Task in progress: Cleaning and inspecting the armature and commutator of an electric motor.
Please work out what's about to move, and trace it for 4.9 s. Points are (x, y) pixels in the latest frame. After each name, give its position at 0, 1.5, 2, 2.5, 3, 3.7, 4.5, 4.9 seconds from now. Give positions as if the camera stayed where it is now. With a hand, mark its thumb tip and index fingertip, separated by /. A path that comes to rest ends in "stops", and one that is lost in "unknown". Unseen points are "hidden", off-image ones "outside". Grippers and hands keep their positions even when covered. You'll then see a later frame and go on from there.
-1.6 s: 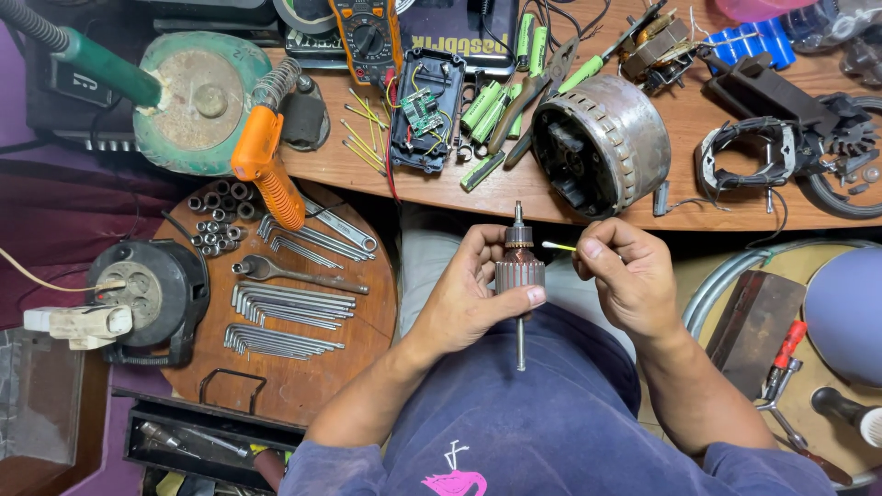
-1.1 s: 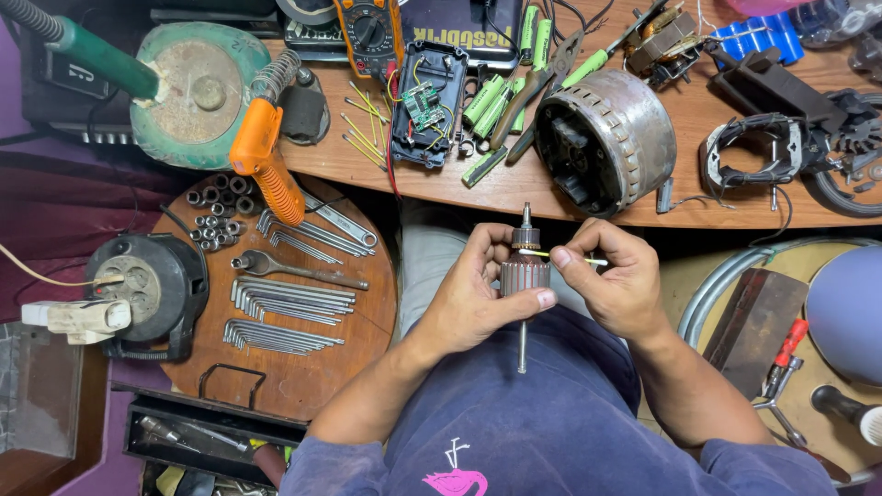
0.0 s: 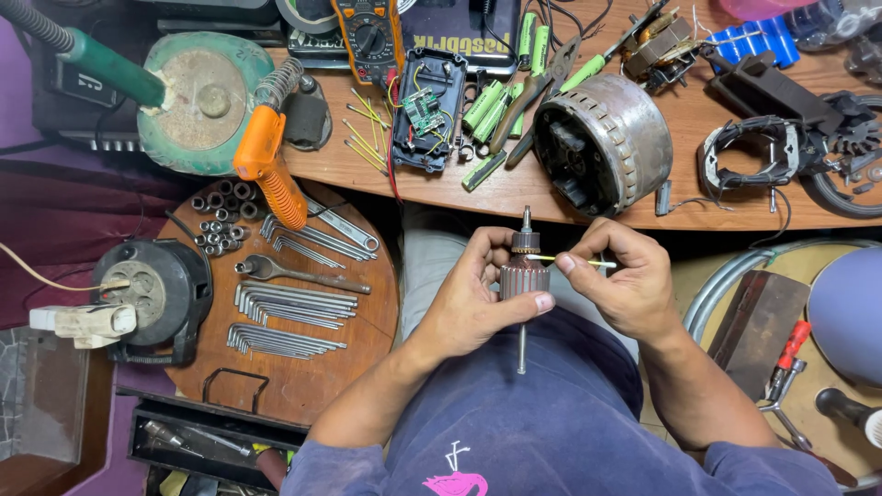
yellow-stemmed cotton swab: (571, 260) (585, 258) (574, 266) (580, 240) (569, 245) (559, 253) (557, 250) (565, 252)
right hand: (560, 251)/(571, 266) (576, 253)/(582, 259) (563, 269)/(578, 263) (583, 244)/(583, 232) (570, 246)/(579, 240) (561, 253)/(548, 249) (561, 250)/(547, 246) (568, 249)/(554, 245)

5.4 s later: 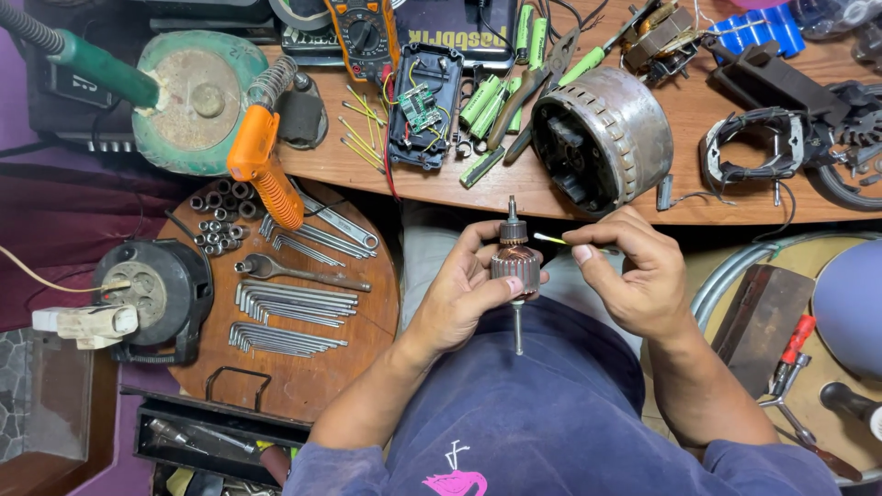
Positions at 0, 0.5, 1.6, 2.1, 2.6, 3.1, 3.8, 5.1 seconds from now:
yellow-stemmed cotton swab: (572, 244) (556, 253) (562, 252) (561, 256) (568, 248) (559, 256) (571, 250) (551, 254)
left hand: (522, 286)/(516, 230) (533, 290)/(516, 226) (525, 290)/(516, 239) (524, 291)/(517, 235) (514, 284)/(514, 236) (513, 286)/(516, 236) (496, 285)/(519, 235) (528, 293)/(517, 240)
right hand: (578, 243)/(568, 237) (554, 252)/(549, 249) (560, 252)/(556, 246) (557, 253)/(553, 252) (568, 245)/(564, 245) (559, 251)/(554, 251) (571, 246)/(566, 245) (551, 250)/(546, 250)

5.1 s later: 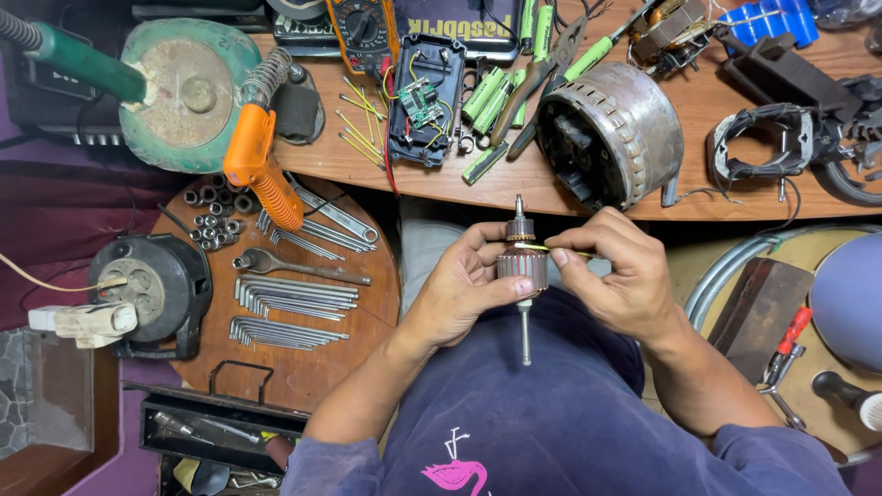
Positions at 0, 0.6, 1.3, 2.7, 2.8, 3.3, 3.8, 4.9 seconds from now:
yellow-stemmed cotton swab: (555, 249) (580, 244) (573, 244) (568, 250) (555, 253) (568, 246) (576, 246) (569, 247)
left hand: (531, 289)/(520, 233) (533, 287)/(523, 237) (528, 287)/(519, 231) (517, 285)/(520, 231) (522, 287)/(526, 232) (516, 284)/(524, 232) (508, 278)/(520, 230) (524, 283)/(517, 232)
right hand: (555, 245)/(550, 245) (578, 239)/(572, 239) (571, 242)/(563, 240) (567, 244)/(563, 246) (552, 245)/(546, 249) (563, 239)/(559, 245) (576, 240)/(570, 245) (562, 241)/(562, 247)

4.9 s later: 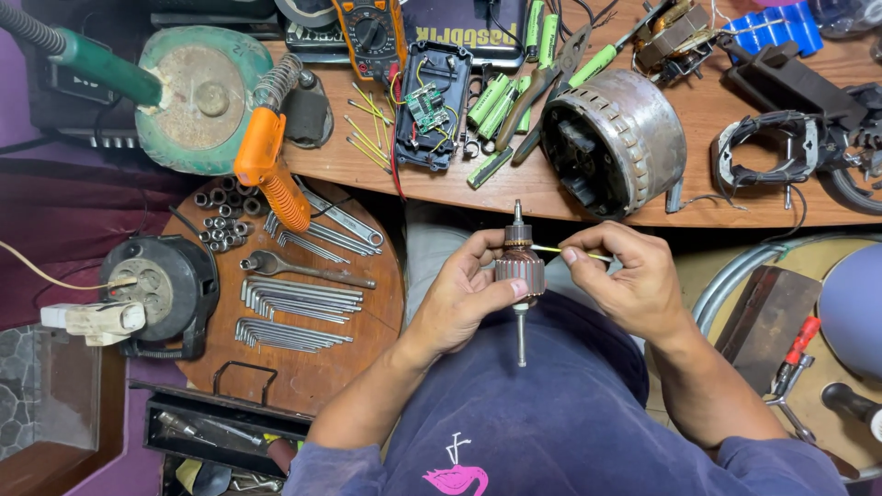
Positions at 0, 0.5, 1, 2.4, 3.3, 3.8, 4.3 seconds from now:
right hand: (565, 247)/(565, 252) (579, 246)/(575, 252) (585, 243)/(577, 249) (567, 248)/(566, 246) (563, 253)/(561, 255) (567, 250)/(566, 251) (560, 251)/(557, 253)

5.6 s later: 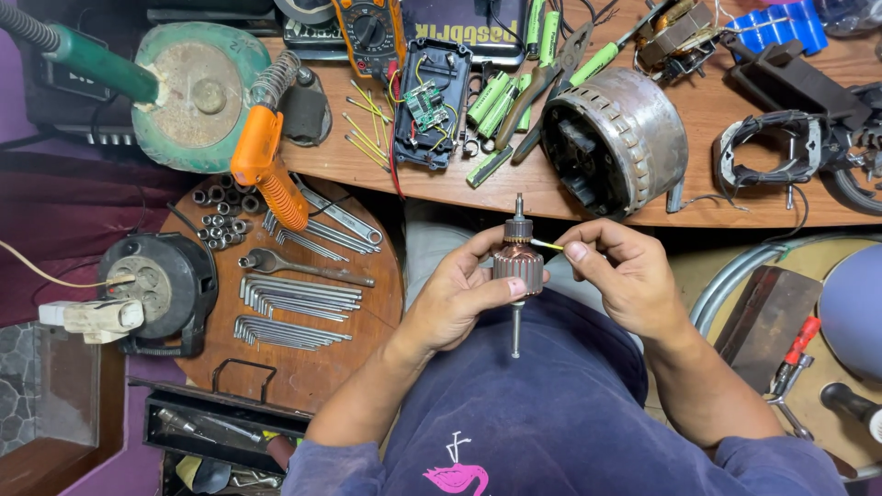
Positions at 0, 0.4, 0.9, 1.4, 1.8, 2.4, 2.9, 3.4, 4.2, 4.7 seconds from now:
yellow-stemmed cotton swab: (569, 249) (567, 250) (572, 255) (563, 257) (569, 258) (580, 260) (590, 244) (589, 246) (563, 252) (562, 254)
right hand: (570, 246)/(558, 248) (563, 244)/(554, 250) (562, 250)/(566, 258) (553, 251)/(559, 260) (559, 252)/(566, 261) (567, 254)/(573, 263) (588, 245)/(576, 236) (583, 247)/(588, 240) (558, 253)/(556, 248) (564, 255)/(556, 254)

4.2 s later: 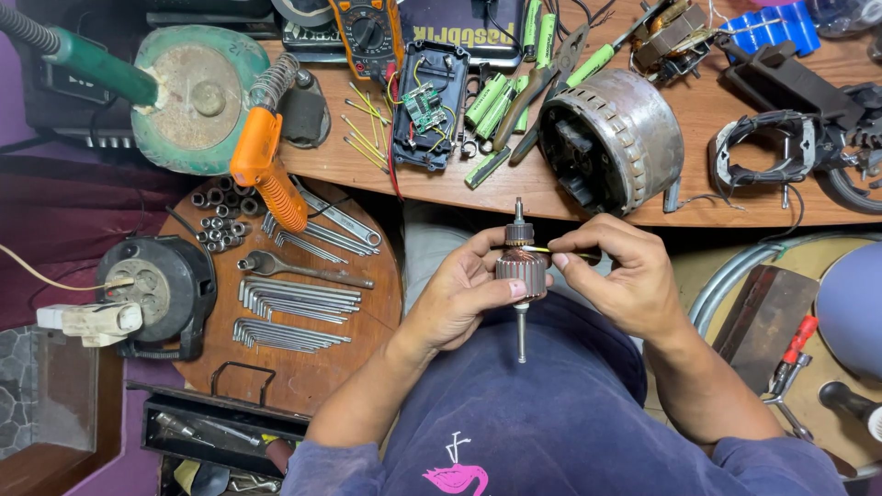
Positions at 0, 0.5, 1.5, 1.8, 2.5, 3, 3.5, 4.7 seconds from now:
left hand: (527, 291)/(530, 235) (523, 294)/(524, 235) (523, 295)/(526, 238) (506, 281)/(524, 229) (531, 299)/(531, 236) (536, 297)/(530, 236) (538, 299)/(533, 239) (528, 294)/(534, 239)
right hand: (555, 252)/(553, 247) (562, 254)/(553, 253) (548, 255)/(542, 255) (575, 248)/(570, 244) (558, 250)/(553, 248) (565, 250)/(559, 248) stops

